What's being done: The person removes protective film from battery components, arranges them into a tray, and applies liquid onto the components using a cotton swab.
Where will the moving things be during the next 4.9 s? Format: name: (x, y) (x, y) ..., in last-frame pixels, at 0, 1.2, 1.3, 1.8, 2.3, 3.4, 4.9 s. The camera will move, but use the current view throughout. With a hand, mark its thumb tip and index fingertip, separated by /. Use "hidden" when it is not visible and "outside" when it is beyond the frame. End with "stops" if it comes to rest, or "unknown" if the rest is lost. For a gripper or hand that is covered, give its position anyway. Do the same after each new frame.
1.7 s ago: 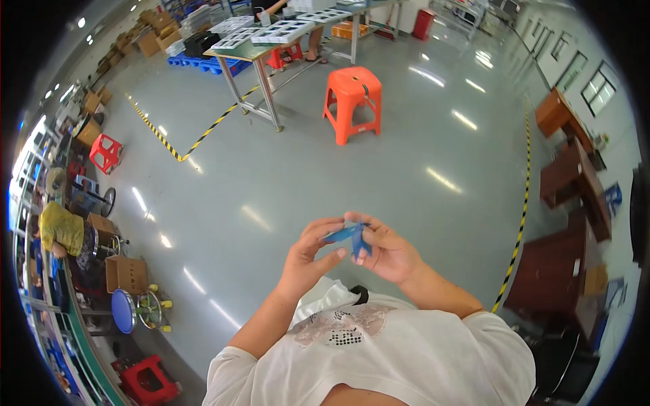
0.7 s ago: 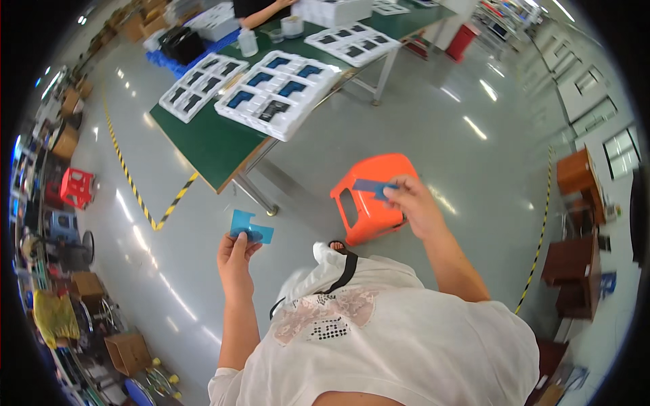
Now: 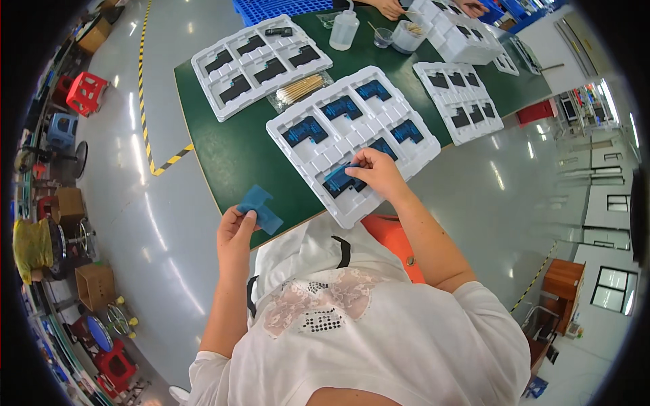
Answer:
blue protective film: (260, 209) (263, 205) (263, 205) (263, 206) (335, 194) (391, 115) (345, 154)
black L-shaped battery: (278, 32) (278, 32) (278, 32) (278, 32) (278, 32) (282, 35) (344, 157)
left hand: (252, 212)/(256, 210) (255, 208)/(258, 205) (255, 208)/(258, 205) (256, 208)/(257, 206) (324, 198)/(324, 180) (267, 43)/(270, 32) (298, 158)/(327, 148)
right hand: (348, 170)/(354, 166) (348, 178)/(354, 173) (349, 179)/(354, 174) (373, 164)/(373, 141) (344, 192)/(341, 182) (404, 113)/(404, 110) (367, 146)/(370, 144)

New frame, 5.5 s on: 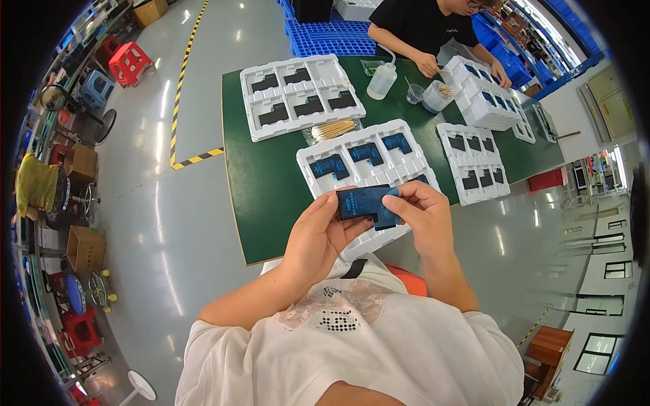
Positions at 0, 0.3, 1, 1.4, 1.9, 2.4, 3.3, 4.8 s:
blue protective film: (368, 203) (368, 208) (371, 209) (368, 204) (366, 205) (362, 209) (351, 240) hidden
black L-shaped battery: (367, 204) (367, 209) (370, 211) (366, 206) (365, 207) (362, 211) (350, 237) (323, 69)
right hand: (388, 198)/(391, 197) (388, 202)/(390, 201) (391, 204)/(395, 205) (385, 200)/(389, 200) (384, 201)/(388, 202) (375, 206)/(381, 206) (366, 240)/(357, 231) (370, 229)/(359, 204)

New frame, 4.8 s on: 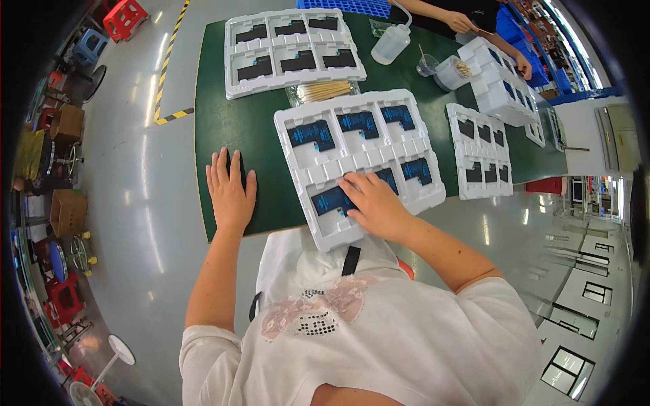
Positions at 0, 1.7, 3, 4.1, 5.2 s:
orange plastic stool: (406, 269) (413, 265) (394, 274) hidden hidden
left hand: (249, 171)/(236, 151) (313, 202)/(306, 188) (286, 210)/(266, 187) (272, 166)/(257, 146) (292, 180)/(282, 156)
right hand: (352, 213)/(342, 183) (409, 261)/(408, 263) (396, 285)/(395, 288) (412, 219)/(415, 222) (418, 41)/(419, 34)

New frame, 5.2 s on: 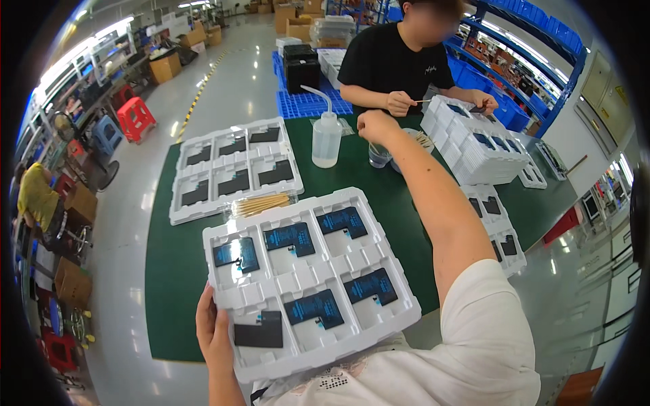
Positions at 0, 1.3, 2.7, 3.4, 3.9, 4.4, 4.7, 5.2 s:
wooden cotton swab: hidden (403, 159) (397, 145) (399, 146) (397, 168) (393, 174) (404, 170) (402, 169)
right hand: (363, 128)/(364, 120) (417, 168)/(418, 166) (414, 134)/(410, 135) (414, 129)/(417, 132) (418, 167)/(419, 165) (417, 178)/(416, 174) (418, 176)/(418, 172) (413, 179)/(413, 176)

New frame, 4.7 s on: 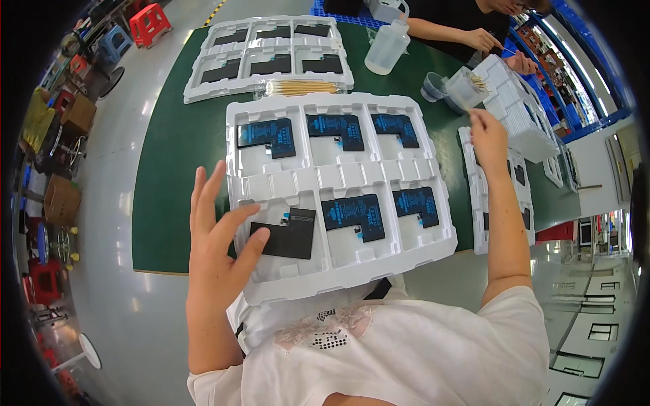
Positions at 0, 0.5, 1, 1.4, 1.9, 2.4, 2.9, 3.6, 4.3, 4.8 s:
black L-shaped battery: (353, 215) (353, 215) (353, 215) (362, 215) (370, 207) (324, 177) (328, 183) (329, 185) stops
wooden cotton swab: (459, 106) (458, 104) (484, 101) (456, 115) (427, 128) (390, 178) (375, 180) (376, 180) (379, 183) (377, 191)
left hand: (256, 233)/(255, 210) (259, 256)/(249, 238) (299, 249)/(300, 225) (335, 232)/(344, 207) (341, 220)/(349, 203) (293, 158)/(300, 172) (299, 163)/(306, 176) (303, 165)/(308, 183) stops
right hand: (472, 116)/(471, 113) (468, 117)/(467, 115) (482, 117)/(476, 118) (458, 154)/(445, 148) (443, 166)/(426, 162) (419, 178)/(415, 182) (406, 186)/(408, 186) (408, 184)/(409, 185) (408, 188)/(408, 190) (406, 189)/(407, 192)

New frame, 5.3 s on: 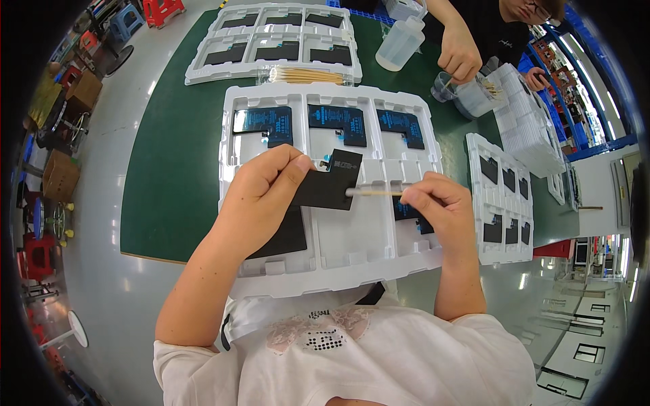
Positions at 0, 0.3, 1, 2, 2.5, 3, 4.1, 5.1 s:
black L-shaped battery: (330, 181) (330, 182) (325, 177) (323, 178) (323, 177) (322, 176) hidden (353, 225)
black L-shaped battery: (410, 210) (410, 210) (410, 210) (410, 210) (410, 210) (410, 210) (423, 210) (329, 158)
wooden cotton swab: (376, 192) (379, 185) (390, 173) (375, 187) (388, 184) (392, 173) (451, 172) (414, 144)
right hand: (406, 196)/(407, 198) (409, 191)/(409, 193) (425, 184)/(420, 189) (411, 192)/(409, 193) (424, 190)/(420, 192) (430, 181)/(422, 188) (473, 192)/(465, 195) (442, 168)/(434, 166)

